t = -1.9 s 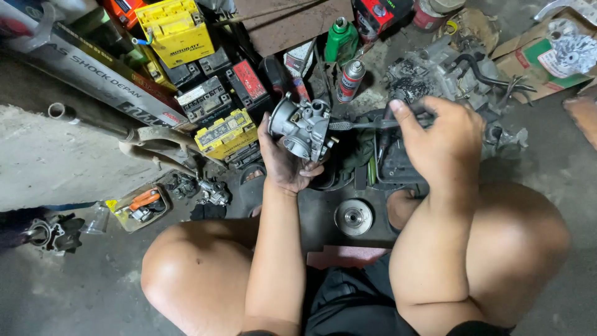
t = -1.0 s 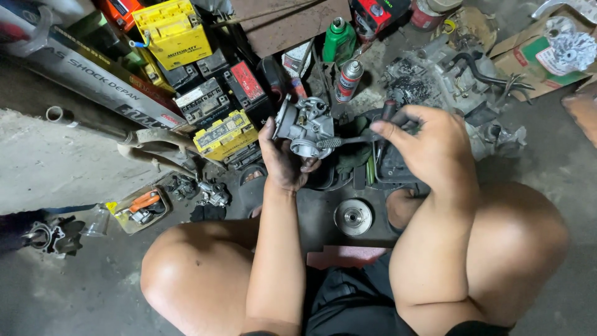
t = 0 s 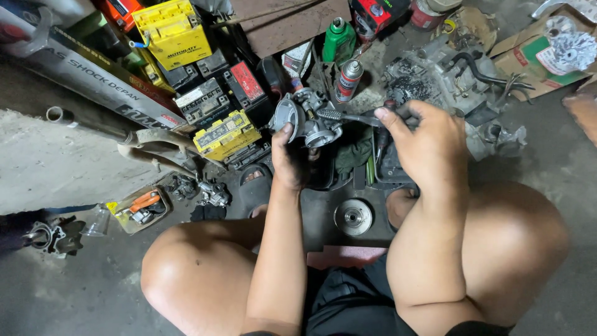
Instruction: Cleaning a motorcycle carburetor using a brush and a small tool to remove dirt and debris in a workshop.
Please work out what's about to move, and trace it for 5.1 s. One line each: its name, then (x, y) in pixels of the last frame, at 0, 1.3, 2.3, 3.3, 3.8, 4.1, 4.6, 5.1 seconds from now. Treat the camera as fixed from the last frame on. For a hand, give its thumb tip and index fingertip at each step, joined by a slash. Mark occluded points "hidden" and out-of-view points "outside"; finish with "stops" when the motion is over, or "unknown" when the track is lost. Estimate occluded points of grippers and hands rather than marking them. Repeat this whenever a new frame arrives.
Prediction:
silver metal carburetor: (306, 118) (291, 110) (283, 109) (275, 109) (293, 108) (301, 108) (303, 108) (301, 115)
dark toothbrush with green grip: (368, 119) (364, 120) (354, 123) (396, 109) (333, 87) (328, 87) (324, 90) (329, 106)
left hand: (283, 110)/(310, 117) (272, 103)/(290, 115) (274, 111)/(283, 122) (265, 109)/(267, 118) (286, 113)/(277, 108) (294, 113)/(285, 109) (297, 110)/(289, 106) (296, 110)/(293, 107)
right hand: (386, 115)/(396, 126) (381, 113)/(390, 115) (370, 111)/(377, 119) (383, 112)/(396, 122) (337, 114)/(348, 101) (331, 118)/(341, 105) (328, 119)/(335, 108) (334, 117)/(335, 123)

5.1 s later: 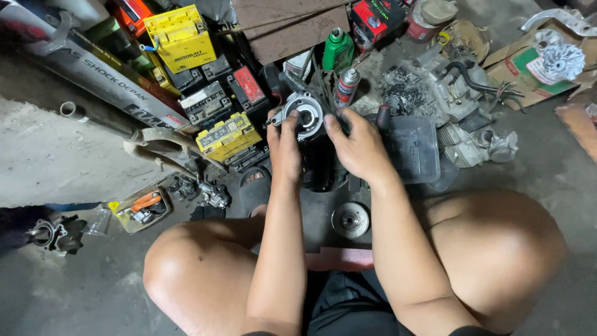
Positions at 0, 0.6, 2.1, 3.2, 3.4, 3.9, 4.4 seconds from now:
silver metal carburetor: (300, 116) (303, 119) (295, 124) (292, 124) (293, 124) (291, 122) (286, 131)
dark toothbrush with green grip: (328, 107) (327, 108) (340, 150) (350, 119) (358, 117) (355, 119) (364, 119)
left hand: (296, 111)/(293, 108) (296, 114)/(294, 111) (263, 108)/(280, 109) (255, 104)/(282, 109) (253, 100)/(282, 108) (251, 99)/(283, 109) (247, 109)/(269, 126)
right hand: (332, 118)/(334, 124) (322, 123)/(328, 118) (348, 150)/(353, 147) (363, 119)/(363, 124) (372, 118)/(377, 120) (371, 120)/(372, 123) (379, 122)/(379, 122)

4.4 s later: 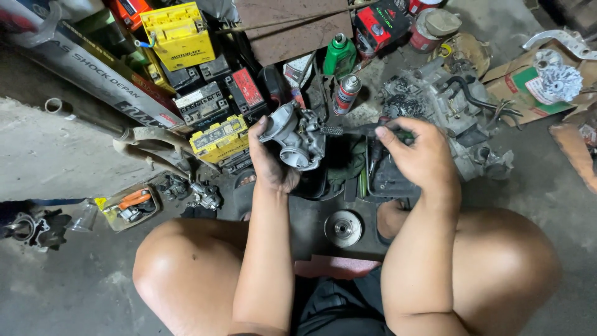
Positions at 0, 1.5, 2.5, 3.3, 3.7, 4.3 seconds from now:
silver metal carburetor: (294, 137) (297, 141) (298, 149) (298, 155) (297, 157) (298, 162)
dark toothbrush with green grip: (369, 129) (355, 142) (366, 130) (364, 132) (367, 132) (372, 135)
left hand: (256, 113)/(277, 131) (262, 117)/(285, 122) (269, 123)/(294, 123) (269, 132)/(307, 123) (267, 144)/(306, 117) (270, 167)/(301, 120)
right hand: (385, 133)/(384, 133) (362, 140)/(365, 141) (377, 130)/(381, 131) (377, 135)/(384, 136) (373, 134)/(381, 134) (380, 137)/(386, 137)

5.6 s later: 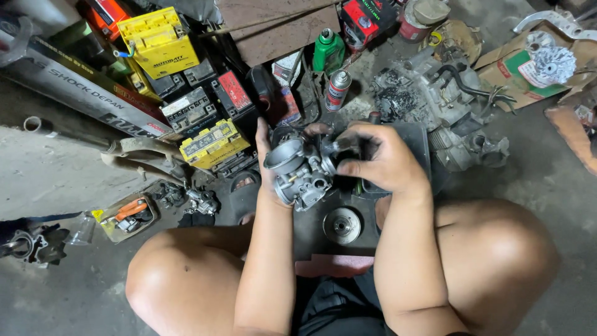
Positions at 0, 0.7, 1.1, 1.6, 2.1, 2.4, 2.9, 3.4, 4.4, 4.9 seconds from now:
silver metal carburetor: (300, 171) (299, 149) (302, 137) (276, 123) (281, 127) (276, 129) (275, 128) (273, 127) (283, 143) (278, 146)
dark toothbrush with green grip: (354, 143) (343, 130) (340, 123) (342, 136) (332, 155) (337, 141) (330, 126) (334, 124) (345, 127) (344, 128)
left hand: (257, 125)/(327, 124) (247, 108)/(305, 116) (291, 131)/(275, 114) (264, 115)/(248, 109) (268, 124)/(263, 109) (259, 127)/(263, 108) (258, 124)/(257, 110) (260, 118)/(248, 108) (254, 134)/(275, 123) (245, 133)/(283, 122)
right hand: (330, 173)/(338, 149) (322, 169)/(338, 140) (320, 156)/(334, 129) (356, 141)/(359, 139) (347, 160)/(343, 161) (348, 143)/(356, 145) (351, 131)/(352, 134) (353, 133)/(355, 136) (356, 130)/(360, 127) (358, 132)/(360, 129)

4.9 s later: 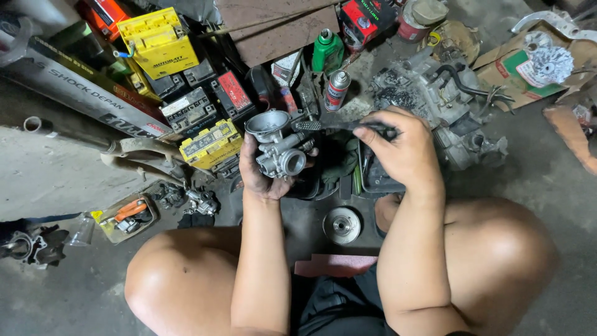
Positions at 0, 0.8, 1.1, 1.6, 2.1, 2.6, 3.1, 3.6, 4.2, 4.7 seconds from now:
silver metal carburetor: (277, 144) (284, 151) (287, 152) (294, 152) (288, 152) (273, 141) (273, 140) (273, 138) (277, 129) (269, 126)
dark toothbrush with green grip: (343, 126) (350, 135) (345, 139) (348, 140) (350, 140) (350, 140) (343, 136) (349, 138) (350, 128) (354, 127)
left hand: (244, 132)/(281, 120) (247, 125)/(303, 127) (252, 123)/(300, 125) (257, 122)/(303, 125) (249, 123)/(298, 122) (229, 122)/(288, 112) (229, 123)/(295, 111) (230, 118)/(295, 112) (243, 110)/(275, 108) (239, 110)/(251, 113)
right hand: (357, 130)/(360, 126) (361, 137)/(368, 130) (356, 142)/(357, 137) (360, 143)/(360, 136) (362, 143)/(362, 139) (364, 143)/(365, 139) (360, 140)/(361, 135) (364, 141)/(366, 137) (362, 132)/(371, 124) (370, 137)/(376, 136)

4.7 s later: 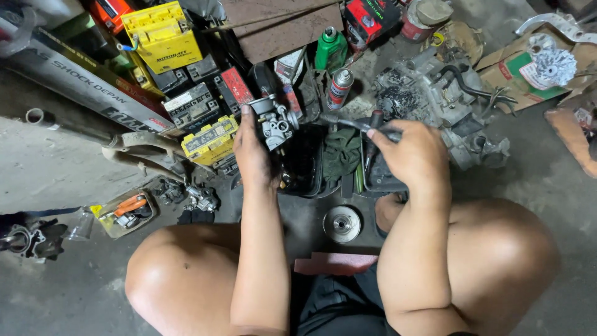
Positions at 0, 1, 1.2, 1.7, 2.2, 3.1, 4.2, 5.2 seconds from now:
dark toothbrush with green grip: (359, 125) (337, 140) (348, 133) (338, 134) (338, 137) (341, 120) (344, 124) (345, 132)
left hand: (243, 105)/(255, 108) (239, 103)/(246, 105) (235, 106)/(245, 104) (250, 99)/(249, 109) (242, 107)/(252, 101) (233, 109)/(265, 97) (245, 105)/(293, 106) (258, 116)/(301, 112)
right hand: (375, 135)/(381, 134) (352, 136)/(362, 142) (368, 133)/(373, 138) (352, 131)/(358, 132) (354, 136)/(359, 136) (364, 125)/(366, 131) (363, 124)/(366, 125) (358, 129)/(360, 129)

